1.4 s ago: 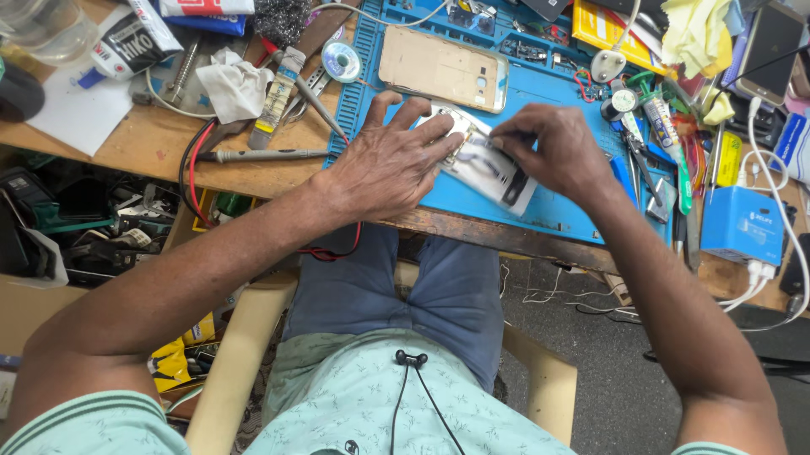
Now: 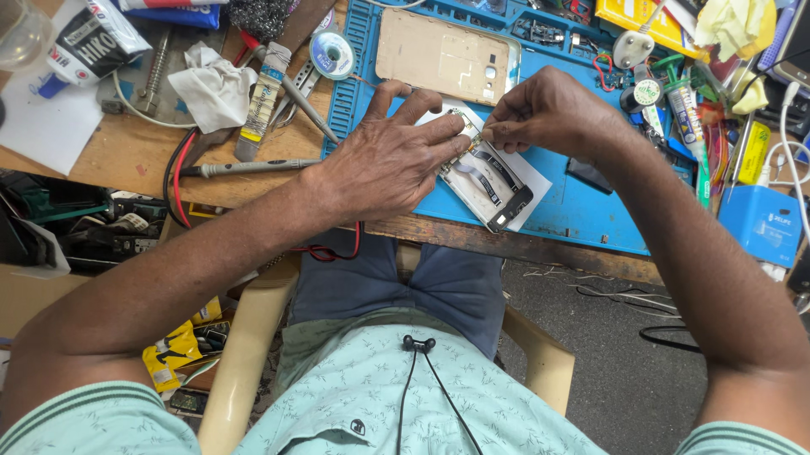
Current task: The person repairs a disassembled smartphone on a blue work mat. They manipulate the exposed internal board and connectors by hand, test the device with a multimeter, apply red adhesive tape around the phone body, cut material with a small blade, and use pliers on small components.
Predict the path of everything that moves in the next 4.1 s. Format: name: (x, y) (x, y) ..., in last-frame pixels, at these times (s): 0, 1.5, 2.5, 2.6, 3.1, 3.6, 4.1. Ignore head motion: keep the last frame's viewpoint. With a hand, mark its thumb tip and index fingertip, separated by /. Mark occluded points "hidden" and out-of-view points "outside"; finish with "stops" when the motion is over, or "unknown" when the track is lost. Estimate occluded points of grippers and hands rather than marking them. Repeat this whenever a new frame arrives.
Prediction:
disassembled smartphone: (478, 173) (476, 202) (483, 194) (485, 193) (485, 184) (498, 185) (504, 184)
white paper sheet: (524, 174) (519, 203) (527, 195) (529, 194) (516, 164) (532, 165) (541, 163)
left hand: (433, 166)/(463, 137) (442, 183)/(475, 168) (445, 180)/(489, 162) (444, 181)/(486, 162) (459, 206)/(469, 156) (465, 217)/(486, 156) (469, 209)/(481, 149)
right hand: (490, 135)/(489, 134) (485, 166)/(484, 162) (491, 159)/(493, 154) (491, 158)/(493, 155) (542, 155)/(540, 144) (568, 221)/(575, 210) (628, 220)/(635, 217)

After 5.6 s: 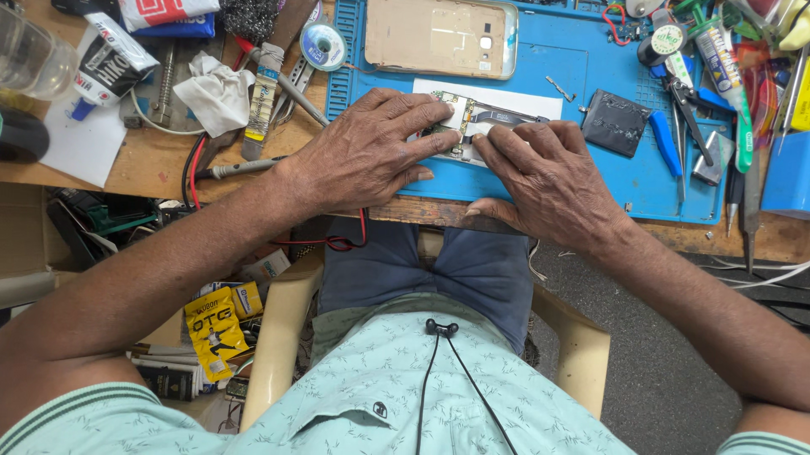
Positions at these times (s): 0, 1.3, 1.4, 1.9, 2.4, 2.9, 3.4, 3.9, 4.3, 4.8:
disassembled smartphone: (478, 130) (473, 136) (474, 135) (472, 137) (470, 142) (465, 146) stops
white paper sheet: (504, 100) (492, 111) stops
left hand: (427, 179)/(455, 133) (415, 176)/(455, 141) (414, 177)/(452, 143) (417, 183)/(454, 143) (412, 187)/(450, 149) (406, 185)/(444, 152) (405, 188)/(442, 154) (407, 187)/(444, 154) (403, 177)/(441, 151) (414, 193)/(456, 147)
right hand: (471, 215)/(482, 141) (463, 201)/(472, 147) (460, 200)/(473, 148) (454, 195)/(468, 150) (458, 194)/(459, 151) (491, 214)/(467, 154) (515, 213)/(486, 156) (496, 207)/(461, 151) stops

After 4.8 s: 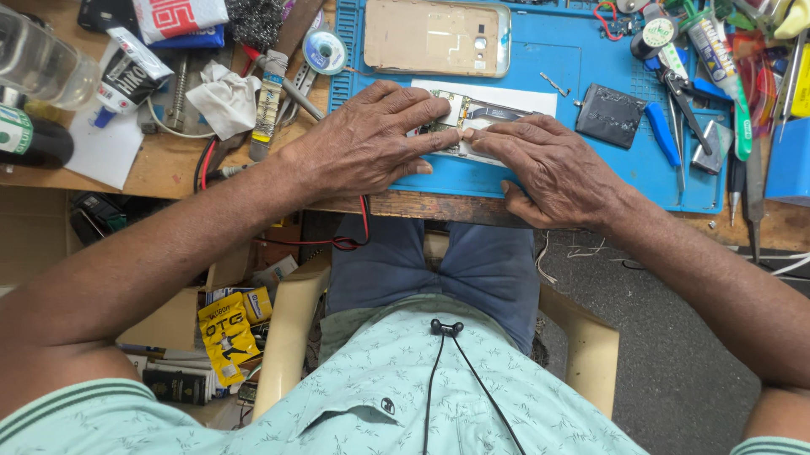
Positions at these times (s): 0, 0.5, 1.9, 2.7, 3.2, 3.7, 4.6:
disassembled smartphone: (477, 128) (478, 126) (478, 122) (480, 123) (481, 121) (497, 120) (497, 120)
left hand: (428, 177)/(468, 128) (427, 179)/(459, 131) (430, 165)/(458, 123) (430, 170)/(464, 131) (432, 170)/(463, 130) (412, 158)/(445, 122) outside
right hand: (513, 188)/(476, 136) (508, 191)/(473, 145) (518, 174)/(481, 127) (510, 168)/(476, 135) (507, 168)/(475, 135) (663, 108)/(672, 77) (608, 137)/(628, 110)

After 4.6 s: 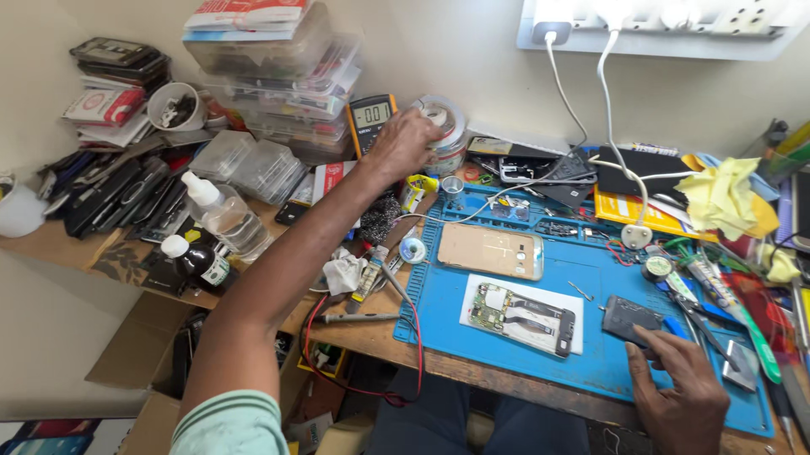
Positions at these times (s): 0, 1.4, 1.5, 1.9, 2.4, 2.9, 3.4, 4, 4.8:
red adhesive tape roll: (437, 121) (489, 250) (505, 341) (489, 348) (492, 340) (485, 336) (496, 345) (488, 320) (488, 320)
left hand: (427, 144)/(439, 134) (416, 262)/(445, 286) (458, 342)/(473, 355) (466, 304)/(481, 312) (490, 319)/(495, 319) (459, 304)/(472, 304) (485, 329)/(490, 326) (458, 282)/(472, 284) (474, 293)/(481, 287)
right hand: (631, 349)/(643, 329) (598, 359)/(600, 329) (575, 372)/(563, 342) (526, 368)/(514, 360) (523, 349)/(510, 345) (526, 362)/(508, 354) (531, 345)/(514, 345) (524, 347)/(511, 339) (524, 348)/(510, 337)

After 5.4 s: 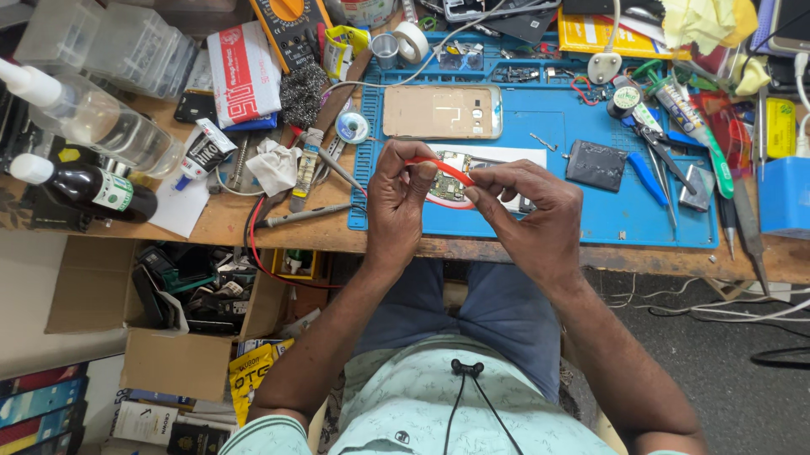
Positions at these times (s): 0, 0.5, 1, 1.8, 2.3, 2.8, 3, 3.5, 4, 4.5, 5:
disassembled smartphone: (481, 177) (481, 177) (481, 177) (481, 177) (481, 177) (481, 177) (481, 177) (481, 177) (481, 177) (481, 177) (491, 190)
red adhesive tape roll: (440, 182) (466, 110) (464, 157) hidden hidden hidden hidden hidden hidden hidden hidden
left hand: (437, 166)/(435, 163) (472, 66)/(476, 60) (481, 173)/(485, 125) (442, 188)/(458, 183) (465, 181)/(454, 173) (466, 177)/(452, 169) (465, 177)/(453, 168) (462, 177)/(451, 169) (462, 177)/(450, 167) (463, 177)/(449, 167) (472, 173)/(457, 169)
right hand: (470, 192)/(474, 173) (514, 116)/(523, 103) (500, 130)/(506, 131) (518, 182)/(534, 162) (515, 202)/(513, 189) (513, 203)/(509, 192) (514, 206)/(509, 194) (514, 207)/(511, 199) (551, 210)/(519, 196) (553, 205)/(532, 186) (528, 222)/(519, 201)

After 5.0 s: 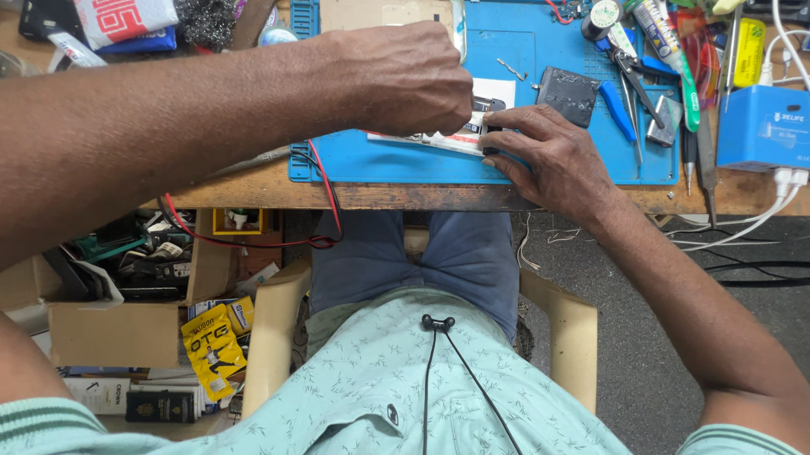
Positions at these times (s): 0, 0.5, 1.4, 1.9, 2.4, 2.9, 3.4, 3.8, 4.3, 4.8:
disassembled smartphone: (461, 130) (449, 135) (442, 127) (441, 126) (438, 131) (433, 134) (446, 128) (446, 128) (446, 129) (451, 119)
left hand: (431, 109)/(414, 104) (433, 102)/(420, 92) (416, 89)/(406, 84) (415, 87)/(401, 83) (415, 92)/(398, 88) (414, 96)/(401, 95) (420, 104)/(406, 98) (421, 107)/(405, 100) (418, 106)/(403, 99) (427, 126)/(425, 123)
right hand: (492, 163)/(484, 140) (492, 163)/(479, 142) (484, 148)/(471, 135) (479, 148)/(478, 130) (499, 147)/(488, 134) (510, 151)/(496, 140) (512, 156)/(481, 140) (510, 177)/(453, 134) (494, 161)/(445, 130) (477, 161)/(446, 131)

